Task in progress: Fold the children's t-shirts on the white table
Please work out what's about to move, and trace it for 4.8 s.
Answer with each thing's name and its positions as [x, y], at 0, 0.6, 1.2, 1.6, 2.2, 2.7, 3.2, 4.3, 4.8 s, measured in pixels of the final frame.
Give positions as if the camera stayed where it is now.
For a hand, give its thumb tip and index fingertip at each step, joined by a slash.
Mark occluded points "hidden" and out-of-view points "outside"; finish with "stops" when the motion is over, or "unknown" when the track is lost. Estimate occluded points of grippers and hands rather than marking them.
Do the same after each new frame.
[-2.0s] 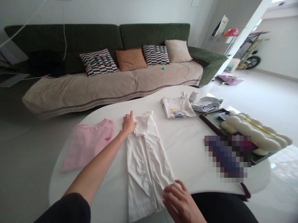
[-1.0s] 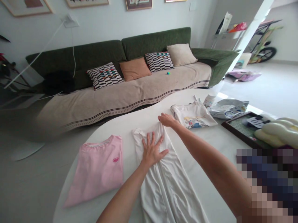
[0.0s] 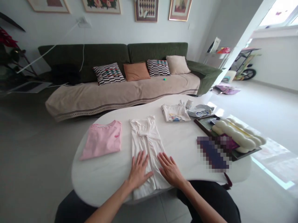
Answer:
white t-shirt with rainbow and pink print: [149, 155] [148, 157] [148, 165] [149, 168] [146, 145] [146, 146] [146, 145] [154, 139] [159, 142]
left hand: [152, 168]/[149, 152] [131, 203]/[144, 190] [143, 217]/[149, 209] unknown
right hand: [160, 168]/[158, 156] [175, 193]/[163, 182] [172, 201]/[161, 190] [178, 185]/[169, 180] [150, 129]/[150, 129] [152, 127]/[152, 127] [151, 124]/[150, 120] [164, 133]/[161, 133] [163, 127]/[164, 125]

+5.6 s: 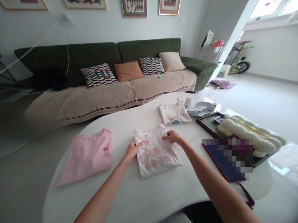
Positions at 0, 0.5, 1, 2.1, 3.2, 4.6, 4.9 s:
white t-shirt with rainbow and pink print: [157, 152] [163, 147] [176, 112] [175, 111] [176, 115] stops
pink t-shirt: [88, 157] [88, 157] [88, 157] [88, 157] [108, 162] [135, 171] [155, 179]
left hand: [143, 144]/[142, 147] [151, 145]/[154, 142] [167, 112]/[165, 111] [168, 115]/[163, 109] [121, 179]/[124, 174] unknown
right hand: [162, 139]/[166, 139] [172, 144]/[166, 135] [184, 110]/[185, 104] [177, 111]/[178, 106] [155, 193]/[152, 178] [152, 185]/[154, 188] [176, 179]/[175, 176]

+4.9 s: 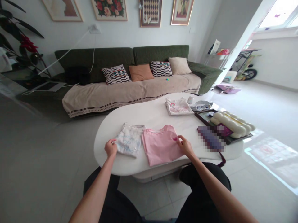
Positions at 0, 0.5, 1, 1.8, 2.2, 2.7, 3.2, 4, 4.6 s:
pink t-shirt: [162, 146] [165, 146] [166, 146] [168, 125] [182, 113] [176, 102] [167, 130] [161, 135] [161, 140]
white t-shirt with blue lettering: [130, 139] [122, 140] stops
left hand: [115, 145]/[117, 141] [141, 136]/[143, 131] [148, 130]/[148, 132] [166, 110]/[165, 98] [145, 93]/[143, 96] [127, 84]/[124, 89] [136, 102]/[135, 100] [144, 139]/[144, 133] [133, 121]/[130, 122]
right hand: [176, 140]/[176, 140] [173, 132]/[172, 133] [180, 131]/[180, 131] [179, 110]/[173, 106] [216, 72]/[209, 72] [236, 76]/[234, 77] unknown

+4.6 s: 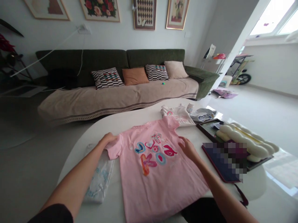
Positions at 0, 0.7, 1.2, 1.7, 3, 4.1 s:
pink t-shirt: [156, 164] [153, 164] [150, 163] [154, 162] [165, 161] hidden
white t-shirt with blue lettering: [99, 177] [99, 177] [81, 170] [82, 166] stops
left hand: [120, 137]/[116, 139] [112, 133]/[107, 131] [101, 155]/[95, 150] [116, 136]/[116, 131] [141, 121]/[142, 120] unknown
right hand: [179, 142]/[178, 137] [156, 156]/[155, 146] [141, 194]/[139, 175] outside/[113, 214] [166, 202]/[167, 196] [171, 141]/[171, 139]

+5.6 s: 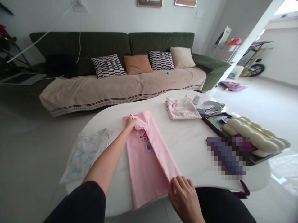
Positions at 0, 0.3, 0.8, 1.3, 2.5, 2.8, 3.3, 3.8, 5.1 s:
pink t-shirt: [149, 156] [148, 157] [148, 156] [148, 160] [150, 167] [148, 145] stops
left hand: [135, 121]/[135, 119] [138, 121]/[136, 114] [153, 123]/[150, 116] [151, 197]/[149, 172] [131, 182]/[139, 183] [134, 136]/[136, 137] [135, 126]/[137, 126] [128, 146]/[131, 149] [133, 125]/[134, 125]
right hand: [172, 187]/[171, 190] [170, 173]/[165, 168] [163, 173]/[159, 159] [159, 170]/[155, 157] unknown

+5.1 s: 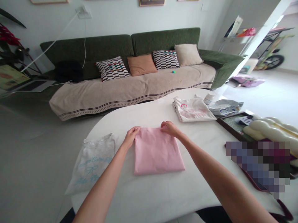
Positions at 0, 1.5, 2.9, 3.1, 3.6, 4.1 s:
pink t-shirt: [158, 151] [155, 150] [162, 182] [167, 193] [179, 174] [180, 179]
left hand: [140, 129]/[141, 129] [150, 142]/[146, 132] outside outside [146, 184]/[152, 175] [159, 178]/[155, 167]

